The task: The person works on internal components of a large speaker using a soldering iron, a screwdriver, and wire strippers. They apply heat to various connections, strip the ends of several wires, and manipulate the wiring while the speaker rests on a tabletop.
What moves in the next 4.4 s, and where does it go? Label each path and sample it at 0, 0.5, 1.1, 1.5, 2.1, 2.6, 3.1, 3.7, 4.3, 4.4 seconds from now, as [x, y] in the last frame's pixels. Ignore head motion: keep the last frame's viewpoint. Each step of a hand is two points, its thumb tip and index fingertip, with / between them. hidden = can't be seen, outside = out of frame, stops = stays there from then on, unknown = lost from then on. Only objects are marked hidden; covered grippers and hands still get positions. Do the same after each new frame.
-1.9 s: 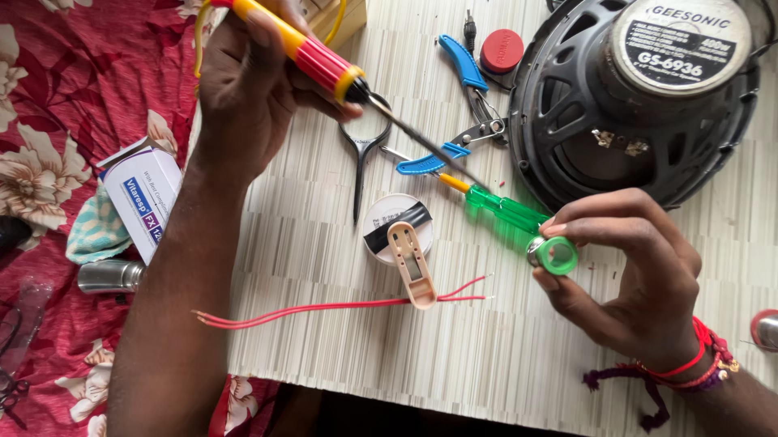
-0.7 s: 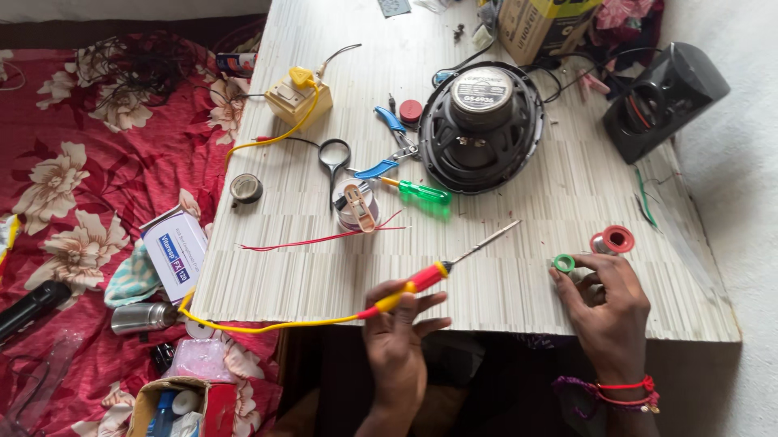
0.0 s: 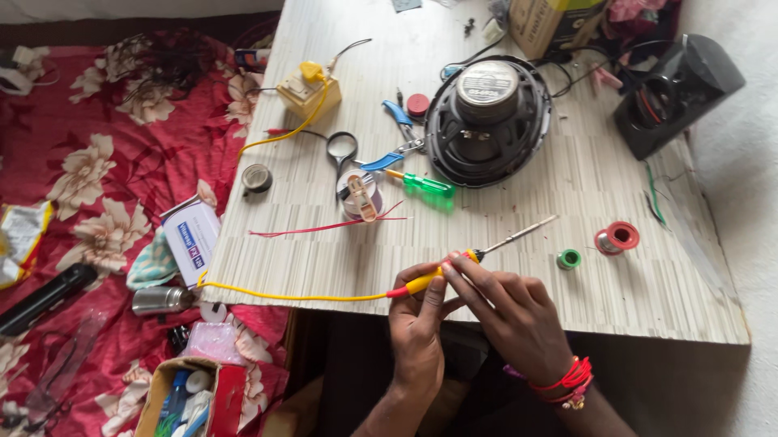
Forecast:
thin red twin wire: [326, 227] [326, 227] [326, 227] [326, 227] [366, 239] [370, 271] [391, 267] [371, 277] [369, 274] [367, 272]
left hand: [436, 281]/[440, 266] [439, 361]/[443, 334] [331, 224]/[342, 190] [347, 216]/[355, 190] [350, 220]/[352, 193] [371, 334]/[356, 322] [379, 290]/[381, 266] [344, 291]/[358, 264] [361, 285]/[364, 271] [356, 283]/[360, 269]
right hand: [475, 299]/[454, 262] [471, 283]/[447, 250] [456, 279]/[441, 248] [386, 244]/[386, 217] [393, 236]/[386, 224] [449, 260]/[448, 254] [380, 326]/[383, 303] [430, 263]/[429, 244] [436, 252]/[438, 243] [433, 253]/[433, 244]

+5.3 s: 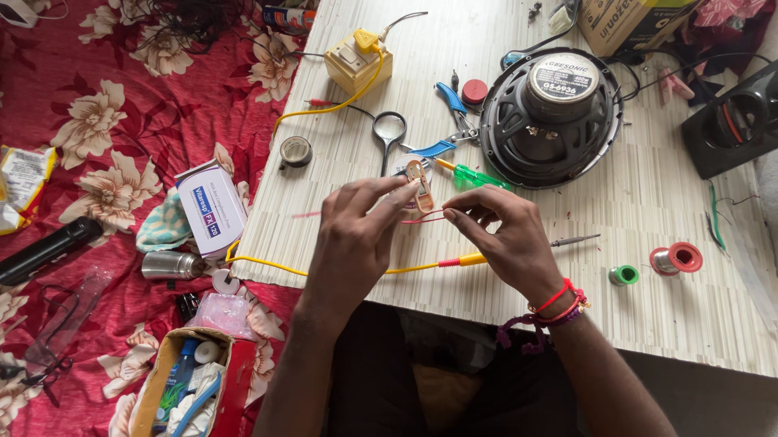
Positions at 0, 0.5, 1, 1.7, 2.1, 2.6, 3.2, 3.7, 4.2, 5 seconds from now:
thin red twin wire: [406, 221] [405, 215] [405, 211] [410, 212] [408, 220] [411, 215] [405, 214] [406, 231] [408, 228] [430, 219]
left hand: [404, 214]/[414, 184] [404, 192]/[418, 168] [405, 193]/[419, 166] [404, 204]/[420, 167] [404, 203]/[419, 170] [408, 208]/[423, 169] [401, 201]/[419, 168] [405, 203]/[420, 167] [414, 204]/[421, 166] [432, 216]/[411, 174]
right hand: [447, 215]/[446, 206] [444, 210]/[442, 205] [443, 202]/[439, 195] [441, 206]/[442, 201] [443, 217]/[440, 217] [443, 213]/[452, 184] [440, 209]/[442, 204] [443, 204]/[444, 201] [440, 212]/[450, 187] [450, 209]/[460, 186]

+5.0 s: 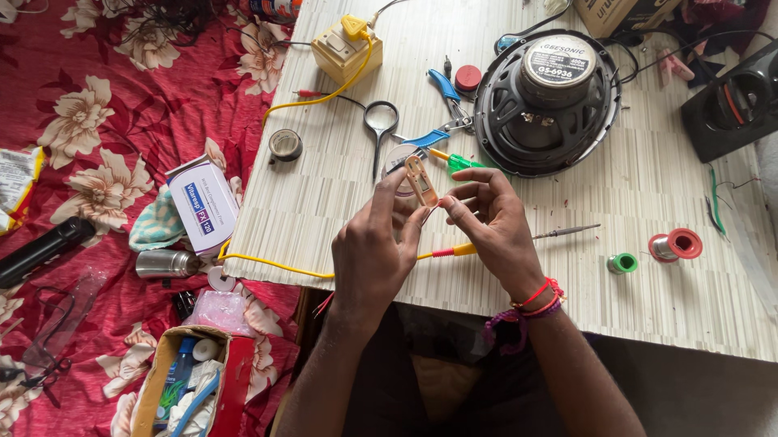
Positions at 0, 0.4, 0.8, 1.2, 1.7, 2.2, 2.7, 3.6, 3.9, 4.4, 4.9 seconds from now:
red and yellow soldering iron: [489, 245] [489, 245] [489, 245] [489, 245] [489, 245] [489, 245] [489, 245] [489, 245] [526, 236] [513, 233] [491, 174]
small green solder spool: [622, 263] [622, 263] [622, 263] [622, 263] [622, 263] [622, 263] [622, 263] [622, 263] [622, 263] [627, 259] [527, 203]
thin red twin wire: [425, 215] [311, 251] [303, 246] [305, 236] [307, 220] [302, 205] [309, 191] [362, 191] stops
peach plastic clothespin: [421, 181] [421, 170] [421, 170] [418, 169] stops
left hand: [427, 212]/[405, 169] [423, 197]/[421, 162] [418, 202]/[417, 163] [412, 197]/[417, 160] [406, 201]/[416, 164] [421, 220]/[418, 164] [417, 225]/[418, 164] [447, 281]/[441, 260] [518, 262]/[513, 224] [495, 249]/[492, 229] [524, 205]/[508, 170]
right hand: [446, 204]/[456, 180] [443, 205]/[449, 179] [423, 208]/[423, 198] [412, 215]/[407, 199] [427, 208]/[441, 182] [436, 204]/[434, 191] [437, 197]/[437, 185] [507, 289]/[509, 274] [567, 335]/[576, 326] [612, 265]/[641, 245] [525, 218]/[528, 188]

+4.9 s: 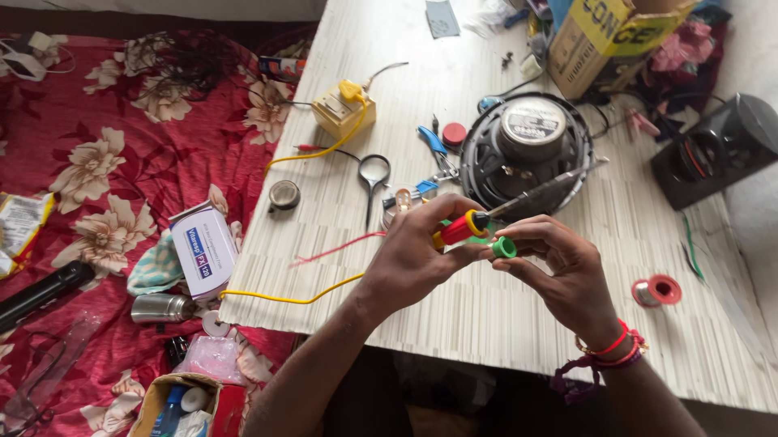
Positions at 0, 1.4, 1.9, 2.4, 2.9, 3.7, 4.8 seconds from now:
red and yellow soldering iron: [457, 231] [363, 329] [382, 330] [283, 251] [277, 165] [369, 108] [386, 128]
small green solder spool: [502, 249] [475, 225] [464, 216] [492, 193] [479, 208] [463, 234] [440, 264]
left hand: [495, 254]/[480, 220] [380, 337]/[366, 319] [395, 334]/[388, 323] [292, 261]/[279, 240] [258, 167]/[270, 148] [385, 104]/[395, 101] [420, 118]/[410, 114]
right hand: [500, 264]/[501, 236] [482, 236]/[470, 217] [470, 225]/[453, 206] [493, 203]/[483, 186] [485, 220]/[472, 201] [468, 244]/[457, 226] [438, 277]/[442, 249]

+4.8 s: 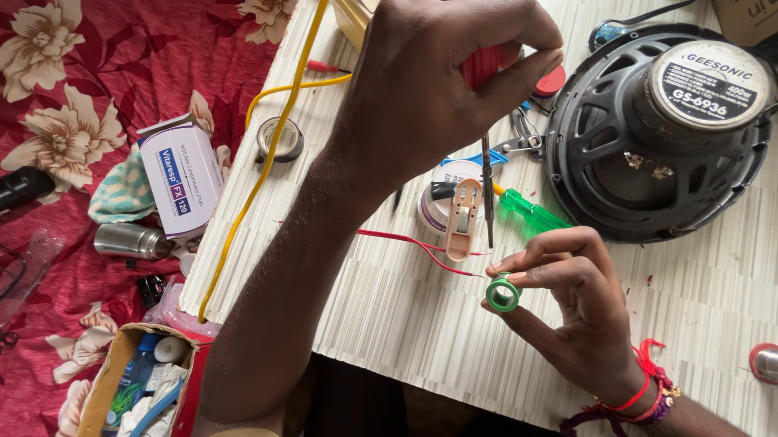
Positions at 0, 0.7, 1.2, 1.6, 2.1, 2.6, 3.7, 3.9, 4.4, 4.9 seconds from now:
red and yellow soldering iron: [481, 70] [474, 63] [470, 58] [471, 61] [475, 65] [476, 69] [481, 82] stops
small green solder spool: [502, 293] [518, 284] [522, 283] [520, 283] [518, 284] [516, 288] [493, 288] stops
left hand: [558, 61]/[538, 49] [544, 44]/[527, 40] [545, 34]/[525, 36] [549, 38]/[527, 36] [549, 46]/[530, 44] [549, 54]/[528, 49] [536, 74]/[515, 67] [540, 74]/[520, 65] [539, 80]/[521, 66] [533, 75]/[524, 57]
right hand: [495, 311]/[514, 281] [504, 298]/[534, 271] [507, 297]/[544, 269] [505, 297]/[540, 268] [504, 296]/[538, 267] [502, 301]/[537, 273] [484, 301]/[514, 271] stops

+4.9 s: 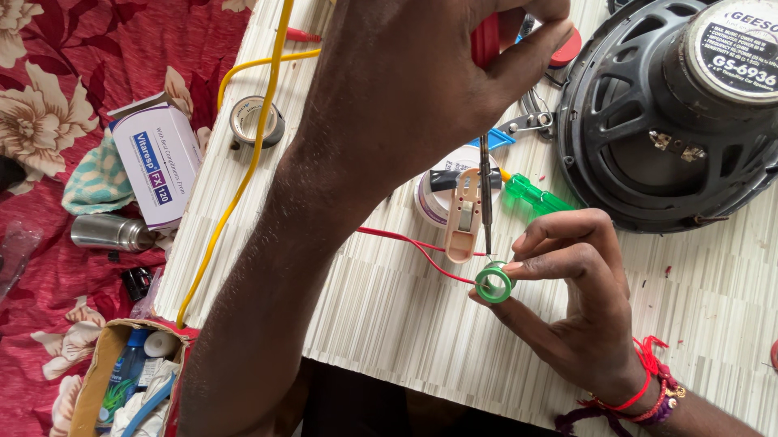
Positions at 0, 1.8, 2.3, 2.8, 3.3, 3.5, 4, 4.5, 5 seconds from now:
red and yellow soldering iron: [485, 46] [489, 46] [487, 42] [486, 38] [491, 47] [491, 46] [493, 44] [491, 33] [455, 30]
small green solder spool: [494, 283] [500, 279] [510, 282] [500, 287] [495, 288] [496, 287] [500, 287] [513, 320] [693, 378]
left hand: [548, 33]/[538, 8] [557, 26]/[518, 19] unknown
right hand: [481, 295]/[514, 265] [485, 290]/[524, 262] [491, 291]/[533, 268] [485, 294]/[524, 270] [482, 296]/[520, 273] [483, 295]/[520, 271] [484, 295]/[525, 273] [492, 315]/[549, 306] [639, 370]/[763, 375]

